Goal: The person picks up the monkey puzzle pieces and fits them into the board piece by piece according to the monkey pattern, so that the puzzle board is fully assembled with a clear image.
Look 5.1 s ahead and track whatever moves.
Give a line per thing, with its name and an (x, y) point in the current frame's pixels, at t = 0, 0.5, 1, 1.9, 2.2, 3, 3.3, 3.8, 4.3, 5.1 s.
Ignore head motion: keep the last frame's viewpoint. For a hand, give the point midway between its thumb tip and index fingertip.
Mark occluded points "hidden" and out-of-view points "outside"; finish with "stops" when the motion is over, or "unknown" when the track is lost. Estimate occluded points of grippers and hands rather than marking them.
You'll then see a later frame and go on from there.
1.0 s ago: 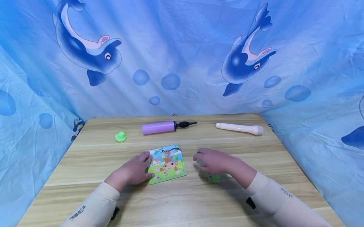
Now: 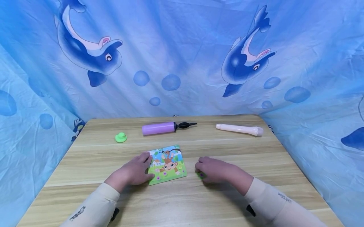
green grass puzzle piece: (201, 175) (181, 173) (166, 174) stops
green and orange monkey ear puzzle piece: (230, 170) (230, 170) (230, 170) (230, 170) (230, 170) hidden hidden (223, 169) (211, 169) (177, 167)
right hand: (199, 179) (179, 174) (162, 176) (162, 180) (165, 182) (198, 167) (215, 169) (222, 175) (209, 173) (175, 171)

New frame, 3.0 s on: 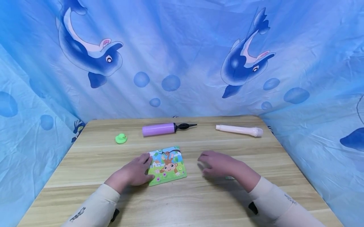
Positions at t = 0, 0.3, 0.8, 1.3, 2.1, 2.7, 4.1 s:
green and orange monkey ear puzzle piece: hidden hidden (223, 170) (211, 170) (178, 168) (176, 170) hidden
right hand: (198, 168) (215, 170) (222, 175) (209, 174) (175, 172) (172, 176) unknown

